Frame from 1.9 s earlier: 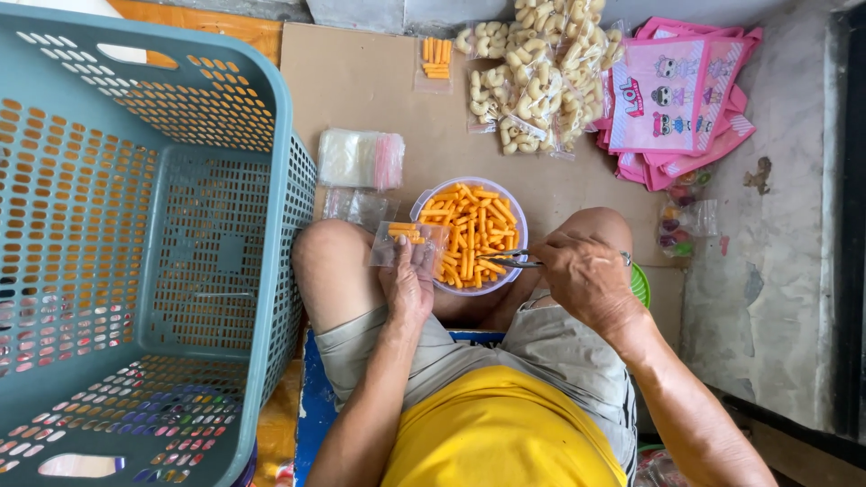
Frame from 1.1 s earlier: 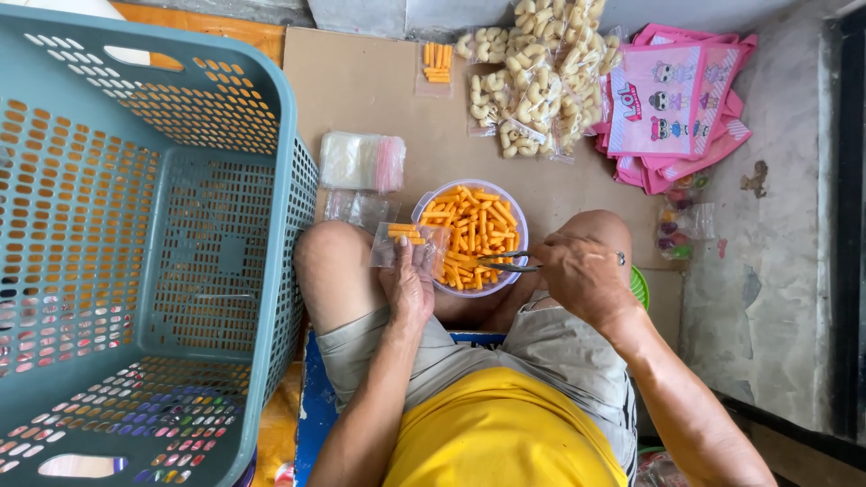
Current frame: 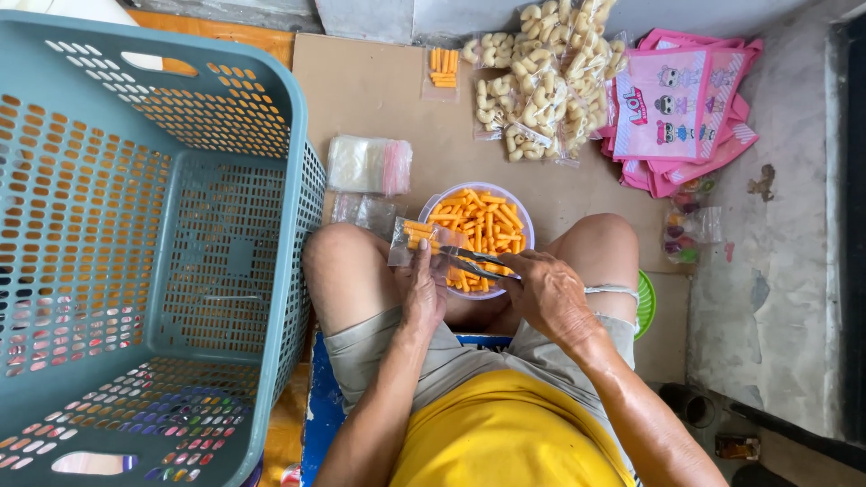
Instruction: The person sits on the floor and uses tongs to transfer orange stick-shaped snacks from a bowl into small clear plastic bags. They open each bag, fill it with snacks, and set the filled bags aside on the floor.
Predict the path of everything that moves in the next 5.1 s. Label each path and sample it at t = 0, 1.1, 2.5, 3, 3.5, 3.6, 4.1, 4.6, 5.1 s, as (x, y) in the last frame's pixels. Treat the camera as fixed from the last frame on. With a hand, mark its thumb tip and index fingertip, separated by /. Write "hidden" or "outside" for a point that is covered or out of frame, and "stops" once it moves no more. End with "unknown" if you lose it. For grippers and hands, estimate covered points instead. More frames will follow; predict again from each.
metal tongs: (487, 265) (508, 259) (510, 266) (503, 260) (485, 264) (489, 268) (489, 275) (509, 264) (504, 228)
left hand: (427, 236)/(422, 227) (415, 235)/(409, 224) (427, 232)/(416, 227) (419, 236)/(407, 224) (420, 234)/(414, 221) (418, 233)/(411, 222) (421, 232)/(422, 224) (409, 235)/(407, 219) (407, 237)/(398, 222)
right hand: (502, 285)/(498, 261) (529, 270)/(523, 261) (540, 284)/(534, 277) (529, 274)/(527, 264) (509, 279)/(502, 266) (510, 284)/(504, 268) (504, 299)/(503, 271) (524, 285)/(526, 269) (527, 226)/(520, 224)

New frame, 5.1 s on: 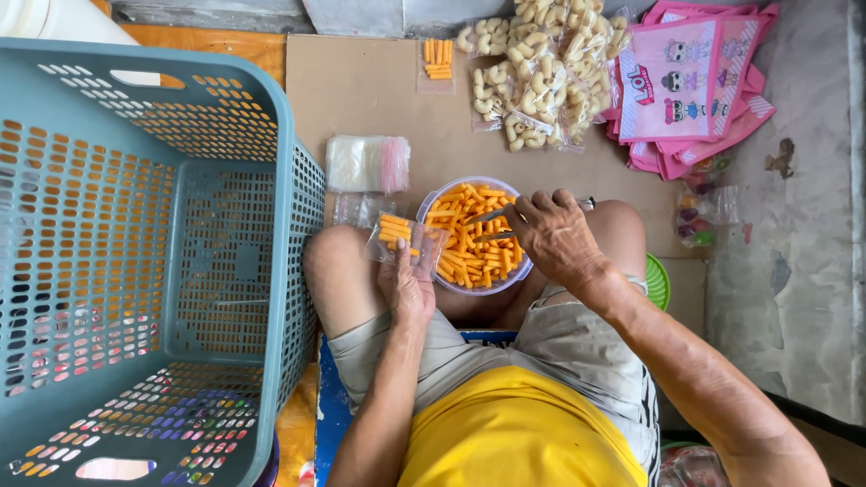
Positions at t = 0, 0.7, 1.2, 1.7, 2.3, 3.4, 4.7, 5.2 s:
metal tongs: (501, 223) (500, 224) (499, 226) (498, 219) (499, 220) (494, 262) (473, 274) (484, 279)
small clear plastic bag of orange snack sticks: (407, 241) (411, 237) (412, 237) (411, 236) (412, 234) (412, 232) (426, 234) (415, 237)
left hand: (402, 238)/(394, 223) (402, 237)/(402, 225) (404, 238)/(400, 221) (404, 236)/(400, 220) (404, 233)/(400, 220) (412, 232)/(408, 221) (413, 240)/(425, 224) (407, 241)/(415, 231)
right hand: (524, 220)/(517, 218) (529, 221)/(519, 223) (526, 223)/(517, 223) (529, 209)/(513, 210) (529, 214)/(524, 220) (522, 282)/(515, 263) (488, 297)/(485, 270) (506, 303)/(504, 277)

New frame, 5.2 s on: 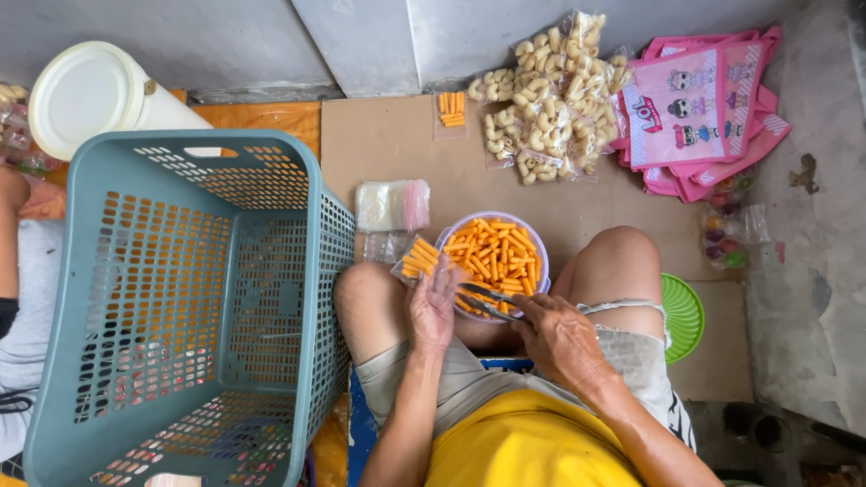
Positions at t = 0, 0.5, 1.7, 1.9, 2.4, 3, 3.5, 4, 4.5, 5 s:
metal tongs: (492, 302) (504, 277) (483, 289) (475, 288) (470, 292) (467, 291) (465, 289) (518, 271) (491, 242) (497, 245)
left hand: (420, 270)/(427, 260) (408, 272)/(411, 270) (407, 264)/(411, 262) (412, 270)/(415, 265) (388, 272)/(407, 269) (403, 268)/(407, 258) (405, 268)/(407, 257) (414, 265)/(416, 262) (416, 271)/(420, 265) (406, 253)/(412, 251)
right hand: (514, 324)/(512, 299) (518, 296)/(516, 276) (511, 296)/(510, 298) (502, 301)/(501, 299) (499, 309)/(495, 298) (492, 306)/(486, 298) (480, 300)/(480, 290) (537, 288)/(534, 275) (500, 243)/(500, 242) (521, 246)/(521, 246)

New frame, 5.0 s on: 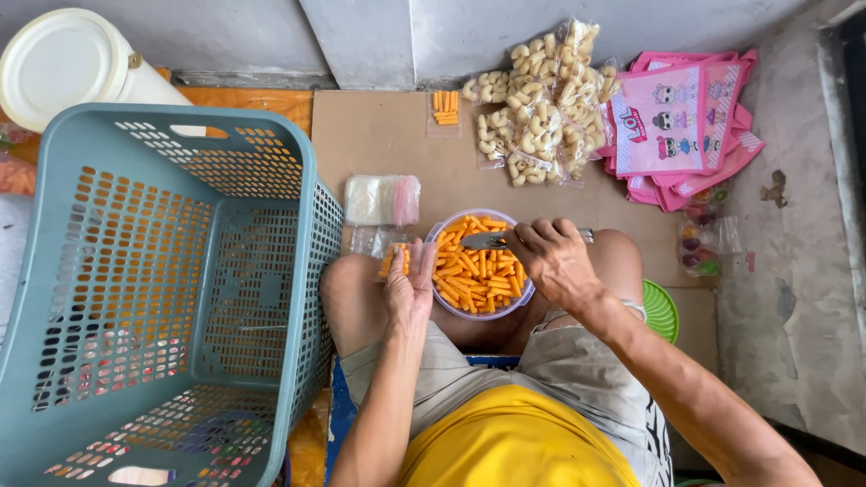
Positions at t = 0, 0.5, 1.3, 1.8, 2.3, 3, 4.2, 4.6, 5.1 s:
metal tongs: (492, 241) (476, 255) (488, 268) (490, 275) (483, 267) (492, 277) (510, 271) (521, 287) (521, 271)
small clear plastic bag of orange snack sticks: (406, 261) (418, 257) (400, 261) (400, 260) (402, 260) (404, 262) (426, 260) (407, 266) (418, 263)
left hand: (398, 247)/(403, 246) (412, 239)/(417, 237) (394, 246)/(400, 241) (396, 246)/(401, 243) (399, 246)/(406, 245) (396, 246)/(402, 245) (426, 248)/(431, 247) (403, 254)/(408, 252) (413, 251)/(421, 250)
right hand: (517, 243)/(516, 243) (500, 258)/(493, 254) (508, 286)/(513, 280) (517, 289)/(513, 283) (506, 279)/(504, 276) (513, 292)/(513, 288) (530, 281)/(527, 276) (517, 282)/(516, 294) (544, 277)/(538, 276)

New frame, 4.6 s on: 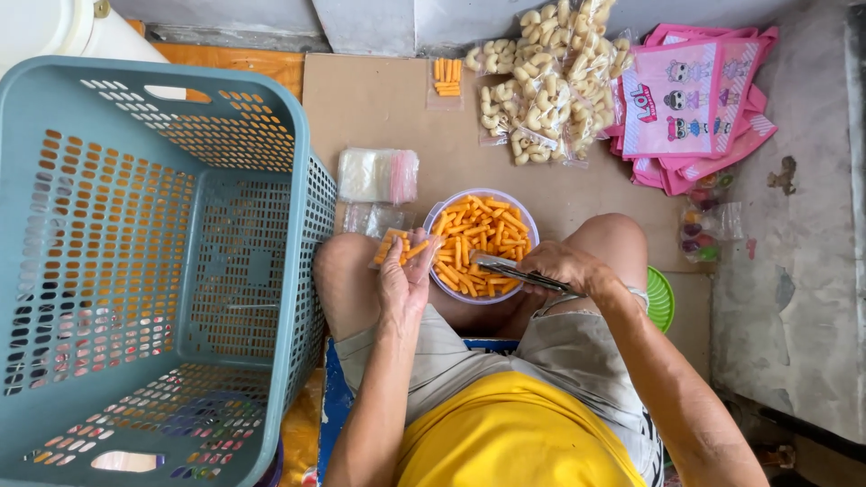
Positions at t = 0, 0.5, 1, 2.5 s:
metal tongs: (522, 275) (527, 261) (494, 245) (502, 258)
small clear plastic bag of orange snack sticks: (405, 250) (416, 247) (427, 246) (426, 248)
left hand: (400, 237)/(406, 235) (411, 235)/(419, 233) (420, 231)/(429, 232) (418, 231)/(426, 236)
right hand: (518, 269)/(517, 281) (551, 268)/(544, 266) (526, 266)/(513, 249) (538, 271)/(519, 254)

